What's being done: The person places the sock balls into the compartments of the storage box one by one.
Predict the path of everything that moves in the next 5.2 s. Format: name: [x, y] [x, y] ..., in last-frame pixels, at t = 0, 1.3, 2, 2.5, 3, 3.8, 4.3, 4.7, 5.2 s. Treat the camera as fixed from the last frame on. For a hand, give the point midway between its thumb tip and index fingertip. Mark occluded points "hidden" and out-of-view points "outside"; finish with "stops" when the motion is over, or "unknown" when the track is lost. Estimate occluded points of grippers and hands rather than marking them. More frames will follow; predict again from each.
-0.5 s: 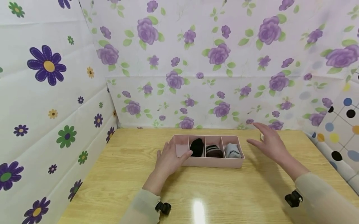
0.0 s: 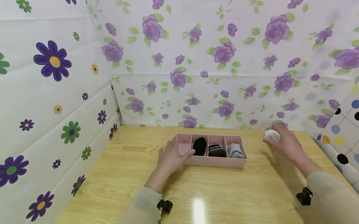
white sock ball: [272, 136] [271, 136] [270, 138] [271, 139] [270, 139] [257, 131] [241, 129] [229, 129] [212, 133]
right hand: [262, 131] [266, 132] [264, 136] [264, 137] [264, 136] [249, 129] [233, 127] [222, 127] [206, 132]

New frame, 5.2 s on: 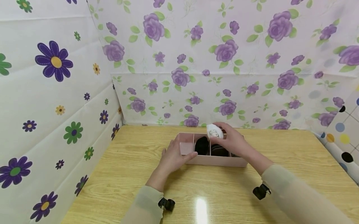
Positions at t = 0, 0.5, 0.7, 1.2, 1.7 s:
white sock ball: [215, 132] [205, 133] [202, 133] [195, 135] [192, 138]
right hand: [209, 131] [200, 133] [198, 132] [193, 134] [189, 136]

